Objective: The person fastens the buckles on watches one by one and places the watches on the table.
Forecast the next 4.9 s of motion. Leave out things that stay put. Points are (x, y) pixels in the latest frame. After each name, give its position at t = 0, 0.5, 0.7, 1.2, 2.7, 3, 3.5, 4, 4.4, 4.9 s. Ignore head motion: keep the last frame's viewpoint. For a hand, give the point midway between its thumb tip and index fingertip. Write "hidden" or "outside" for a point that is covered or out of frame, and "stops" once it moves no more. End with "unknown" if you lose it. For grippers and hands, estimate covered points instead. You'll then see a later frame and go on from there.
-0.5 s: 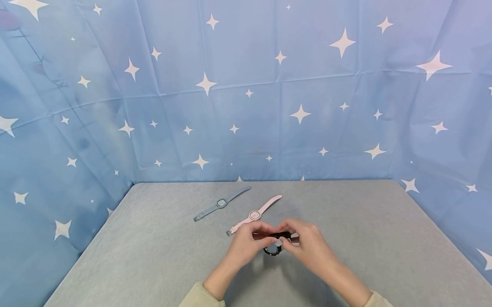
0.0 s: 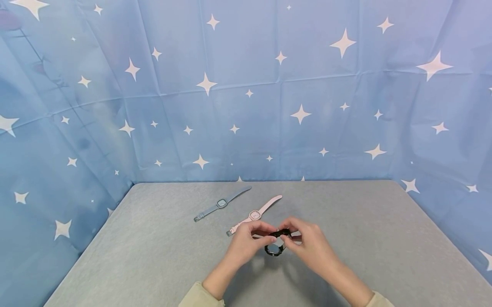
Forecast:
black wristwatch: (275, 245) (276, 243) (275, 241) (273, 237) (279, 230) stops
left hand: (283, 235) (280, 232) (279, 230) (276, 227) (279, 226) (279, 226) (279, 224) stops
right hand: (286, 236) (288, 230) (288, 231) (284, 232) (291, 223) stops

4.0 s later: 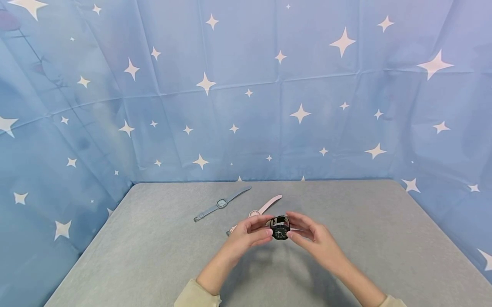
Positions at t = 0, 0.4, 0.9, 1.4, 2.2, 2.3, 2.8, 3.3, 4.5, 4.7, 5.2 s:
black wristwatch: (280, 229) (281, 228) (281, 227) (281, 224) (282, 220) (282, 219) (284, 216) (285, 212) (287, 207) stops
left hand: (280, 224) (280, 223) (280, 222) (280, 220) (281, 216) (281, 216) (282, 213) (284, 209) (288, 204) stops
right hand: (292, 223) (294, 223) (294, 222) (295, 220) (295, 215) (296, 215) (297, 210) (298, 207) (301, 202) stops

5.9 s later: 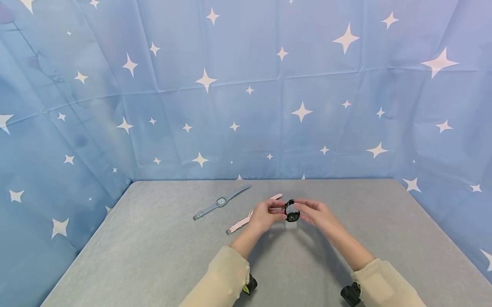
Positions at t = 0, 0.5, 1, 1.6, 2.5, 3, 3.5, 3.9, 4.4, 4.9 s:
black wristwatch: (292, 213) (293, 217) (292, 222) (292, 222) (289, 226) stops
left hand: (293, 211) (293, 215) (293, 221) (292, 216) (282, 206) (275, 204) (270, 205) (265, 206) (259, 207) (254, 207)
right hand: (301, 203) (301, 207) (300, 210) (300, 210) (298, 205) (298, 203) (296, 202) (292, 200) (287, 199) (281, 199)

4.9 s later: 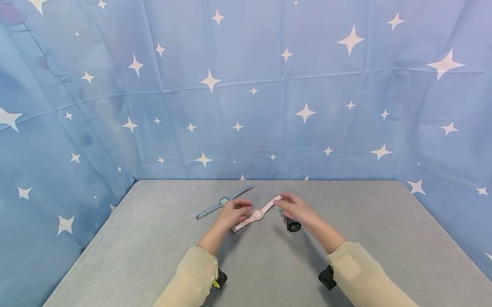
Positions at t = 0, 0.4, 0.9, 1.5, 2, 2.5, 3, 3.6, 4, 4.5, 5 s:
left hand: (257, 207) (254, 209) (253, 211) (253, 214) (254, 217) (253, 223) (254, 226) (255, 226) (256, 225) stops

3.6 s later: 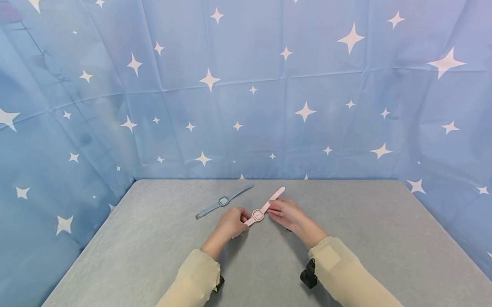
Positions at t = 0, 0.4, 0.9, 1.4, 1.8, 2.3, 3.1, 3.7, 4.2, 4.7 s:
pink wristwatch: (258, 216) (258, 216) (258, 216) (258, 215) (259, 214) (262, 214) (265, 214) (269, 212) (271, 212) (274, 211)
left hand: (255, 225) (255, 225) (256, 224) (254, 221) (255, 221) (259, 222) (261, 221) (264, 219) (267, 218) (269, 215)
right hand: (276, 202) (276, 202) (276, 202) (277, 202) (282, 200) (287, 199) (289, 198) (293, 198) (297, 198) (297, 199)

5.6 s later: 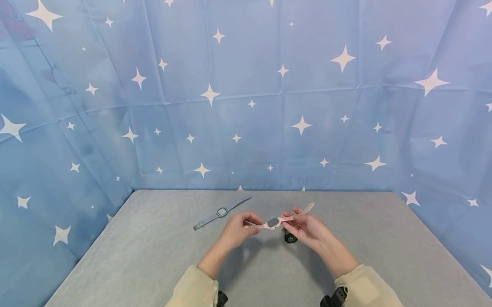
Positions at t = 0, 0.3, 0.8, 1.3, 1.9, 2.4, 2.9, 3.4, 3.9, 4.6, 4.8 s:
pink wristwatch: (273, 223) (274, 223) (274, 222) (274, 218) (273, 215) (273, 215) (272, 214) (270, 213) stops
left hand: (267, 228) (266, 228) (265, 228) (262, 219) (260, 213) (259, 210) (257, 207) (253, 203) (252, 202) (248, 200) (248, 200)
right hand: (298, 212) (298, 212) (299, 211) (300, 208) (301, 207) (301, 207) (300, 207) (299, 202) stops

